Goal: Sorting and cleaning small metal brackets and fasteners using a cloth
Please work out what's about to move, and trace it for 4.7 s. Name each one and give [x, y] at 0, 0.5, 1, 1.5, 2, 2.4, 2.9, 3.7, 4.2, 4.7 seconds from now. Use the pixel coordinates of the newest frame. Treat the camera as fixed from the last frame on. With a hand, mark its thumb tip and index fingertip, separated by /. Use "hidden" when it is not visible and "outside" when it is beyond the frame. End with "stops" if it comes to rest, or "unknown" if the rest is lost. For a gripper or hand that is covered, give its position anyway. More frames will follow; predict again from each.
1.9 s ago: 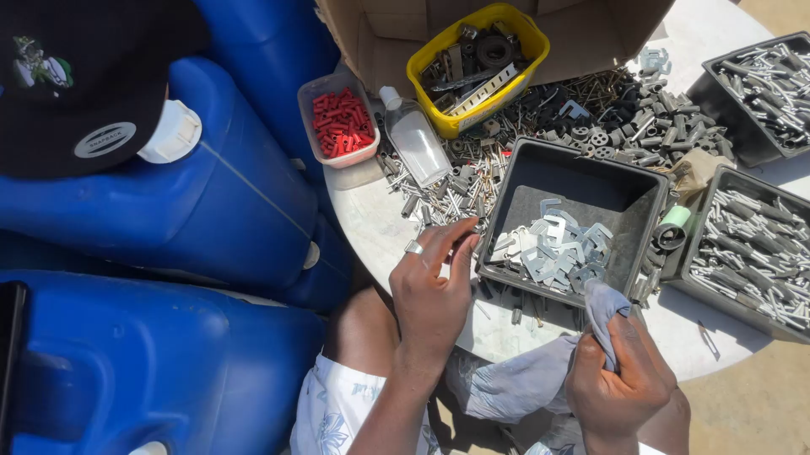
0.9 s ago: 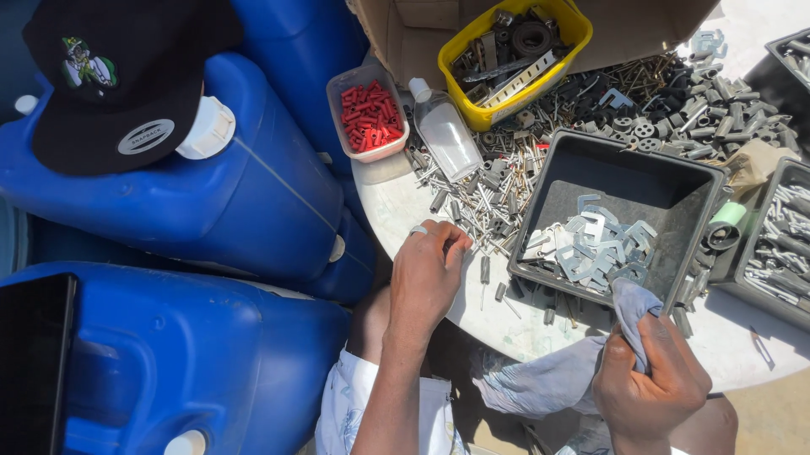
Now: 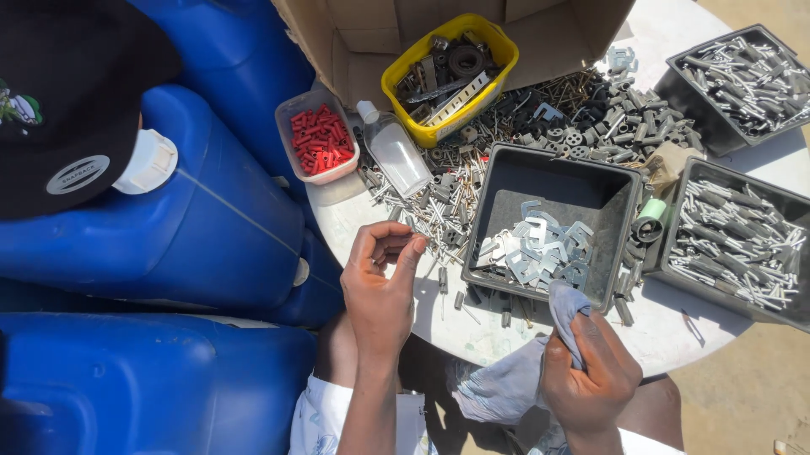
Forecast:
blue-grey cloth: [551, 341] [535, 311] [529, 310] [533, 311] [534, 304] [570, 315] [533, 311] [557, 317] [568, 325] [561, 318]
flat metal bracket: [415, 240] [524, 282] [525, 284] [531, 278] [525, 277] [535, 289] [531, 278] [544, 291] [555, 316] [549, 303]
left hand: [421, 238]/[409, 233] [528, 291]/[531, 263] [522, 293]/[526, 274] [524, 291]/[533, 271] [515, 293]/[521, 274] [520, 289]/[523, 269] [514, 297]/[533, 269] [538, 304]/[539, 288] [556, 309]/[573, 295] [542, 297]/[540, 303]
right hand: [560, 335]/[571, 319] [534, 328]/[526, 321] [526, 333]/[518, 323] [521, 340]/[524, 312] [520, 336]/[520, 315] [567, 317]/[564, 343] [523, 329]/[523, 324] [545, 322]/[554, 348] [555, 328]/[555, 323] [540, 314]/[543, 313]

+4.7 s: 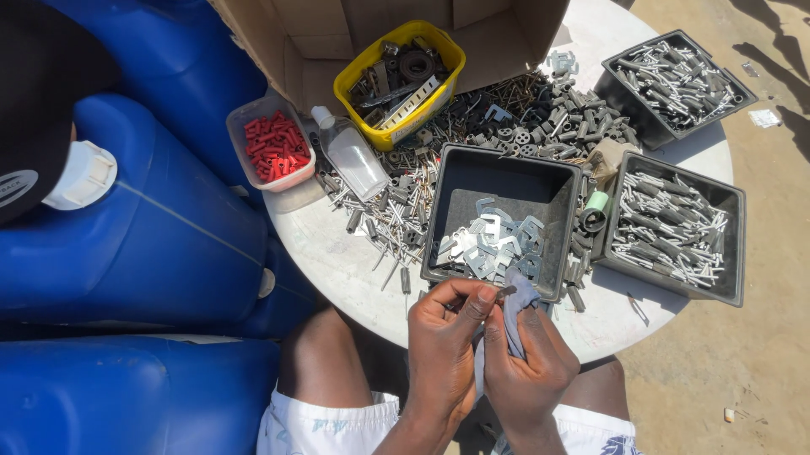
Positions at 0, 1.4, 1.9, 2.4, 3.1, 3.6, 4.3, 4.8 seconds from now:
blue-grey cloth: [513, 307] [492, 304] [509, 303] [480, 312] [496, 339] [488, 305] [472, 296] [524, 310]
flat metal bracket: [501, 293] [479, 279] [480, 289] [476, 280] [486, 290] [479, 281] [455, 282] [452, 261]
left hand: [494, 289]/[494, 295] [477, 300]/[475, 273] [473, 300]/[468, 264] [466, 295]/[470, 275] [482, 289]/[482, 273] [473, 292]/[489, 267] [454, 290]/[476, 270] [438, 265]/[445, 263]
right hand: [493, 305]/[496, 304] [485, 320]/[485, 331] [496, 315]/[495, 307] [485, 328]/[475, 336] [493, 305]/[495, 294] [480, 318]/[479, 315] [479, 319]/[467, 318] [519, 309]/[522, 302]

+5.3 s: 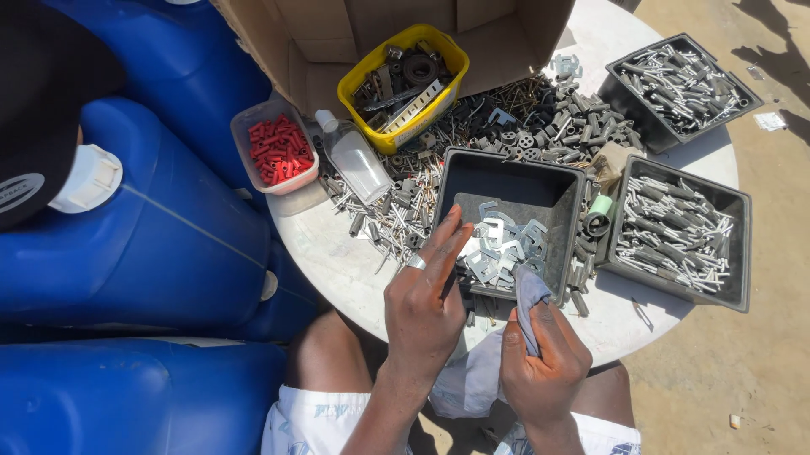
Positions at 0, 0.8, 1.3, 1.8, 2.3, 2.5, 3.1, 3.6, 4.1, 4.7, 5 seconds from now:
blue-grey cloth: [525, 310] [531, 314] [512, 307] [538, 304] [535, 303] [533, 305] [533, 306] [535, 304] [533, 311] [515, 356] [522, 351]
bunch of flat metal brackets: [566, 67] [566, 67] [566, 67] [569, 58] [571, 64] [571, 61] [562, 68] [562, 67] [565, 43] [346, 270] [358, 273]
left hand: [436, 280]/[469, 225] [525, 353]/[512, 296] [517, 327]/[499, 310] [526, 345]/[509, 327] [519, 342]/[509, 323] [517, 345]/[507, 326] [518, 343]/[509, 324] [515, 337]/[511, 327] [516, 342]/[509, 325] [516, 344]/[518, 337] [516, 348]/[524, 328]
right hand: [516, 313]/[518, 310] [524, 308]/[535, 276] [623, 164]/[611, 167] [585, 75]/[569, 48] [586, 75]/[575, 58] [569, 89]/[571, 58] [569, 77]/[574, 75] [572, 78]/[566, 74] [549, 55]/[566, 24] [367, 263]/[351, 273] [381, 233]/[343, 223]

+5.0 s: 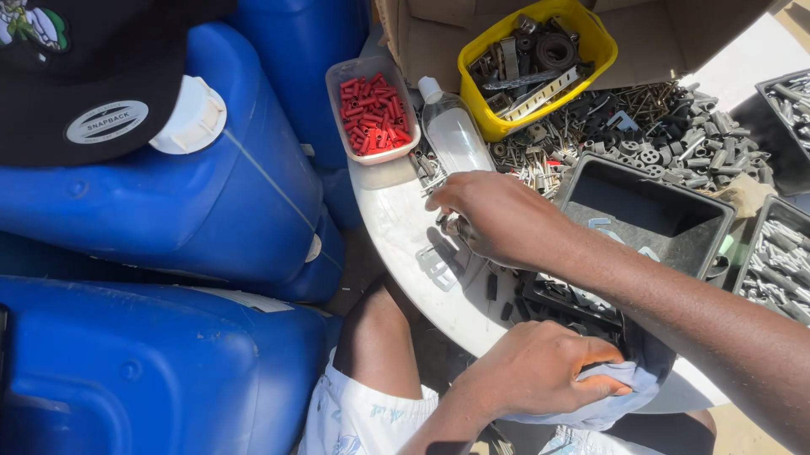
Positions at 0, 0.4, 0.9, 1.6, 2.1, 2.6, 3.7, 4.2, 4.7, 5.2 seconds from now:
blue-grey cloth: [620, 389] [623, 387] [611, 391] [610, 393] [613, 386] [627, 354] [673, 375] [670, 423] [661, 389] [655, 374]
flat metal bracket: hidden hidden hidden hidden hidden [772, 80] outside [674, 355] [618, 345] [618, 350]
left hand: [620, 387]/[619, 363] [622, 390]/[620, 355] [621, 389]/[620, 361] [619, 386]/[622, 371] [618, 379]/[594, 368] [615, 378]/[608, 358] [652, 401]/[642, 371] [662, 389]/[683, 366] [633, 352]/[634, 363] [623, 366]/[632, 371]
right hand: [471, 228]/[431, 209] [472, 230]/[448, 229] [450, 232]/[465, 223] [470, 292]/[447, 223] [460, 273]/[423, 227] [721, 94]/[720, 91] outside [701, 362]/[685, 367] [728, 356]/[730, 340] [693, 353]/[666, 319]

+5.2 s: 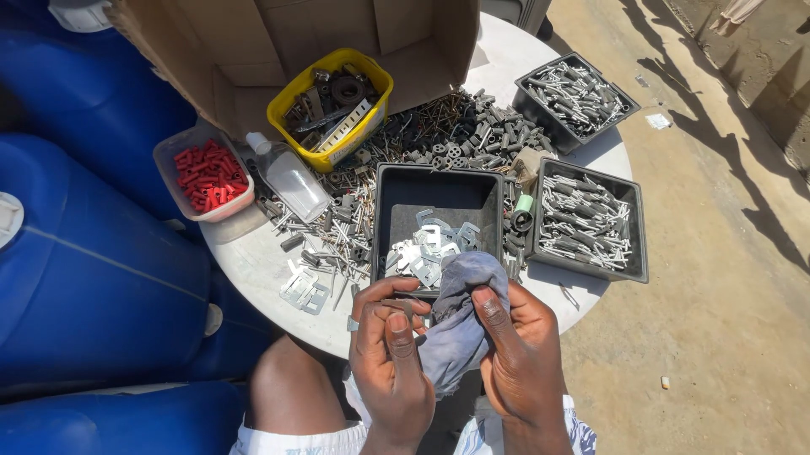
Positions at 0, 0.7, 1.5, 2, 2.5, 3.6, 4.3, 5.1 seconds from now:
blue-grey cloth: [461, 318] [430, 358] [445, 343] [426, 357] [415, 338] [402, 333] [404, 335] [401, 370]
flat metal bracket: [399, 306] [375, 285] [396, 298] [396, 301] [395, 298] [379, 291] [369, 291] [374, 299]
left hand: [395, 316]/[422, 319] [374, 291]/[394, 314] [389, 307]/[409, 315] [393, 316]/[411, 278] [387, 320]/[415, 290] [372, 323]/[401, 282] [366, 307]/[392, 288] [367, 306]/[391, 295]
right hand: [476, 292]/[462, 273] [445, 347]/[456, 358] [463, 367]/[433, 323] [415, 382]/[410, 344] [423, 345]/[409, 337] [397, 367]/[400, 359] [399, 368]/[397, 339] [405, 399]/[396, 370]

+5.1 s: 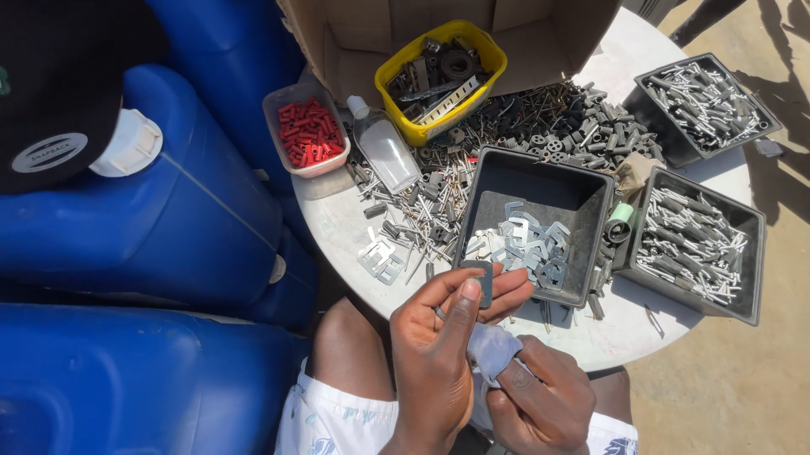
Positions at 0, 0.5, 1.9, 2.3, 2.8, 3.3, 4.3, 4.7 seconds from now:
blue-grey cloth: [491, 354] [499, 314] [518, 302] [529, 295] [502, 304] [510, 304] [553, 373] [529, 349]
flat metal bracket: [478, 278] [496, 277] [513, 280] [505, 290] [489, 268] [504, 269] hidden hidden
flat metal bracket: hidden hidden hidden hidden hidden hidden [409, 259] [490, 275]
left hand: [474, 283]/[493, 277] [483, 298]/[515, 273] [501, 306]/[542, 281] [494, 295]/[516, 275] [477, 287]/[500, 269] [494, 294]/[516, 274] [407, 246]/[407, 245] [492, 276]/[491, 289]
right hand: [497, 384]/[481, 353] [498, 340]/[487, 335] [518, 333]/[511, 307] [523, 316]/[517, 297] [504, 328]/[491, 319] [506, 329]/[498, 323] [604, 356]/[582, 324] [539, 340]/[537, 304]

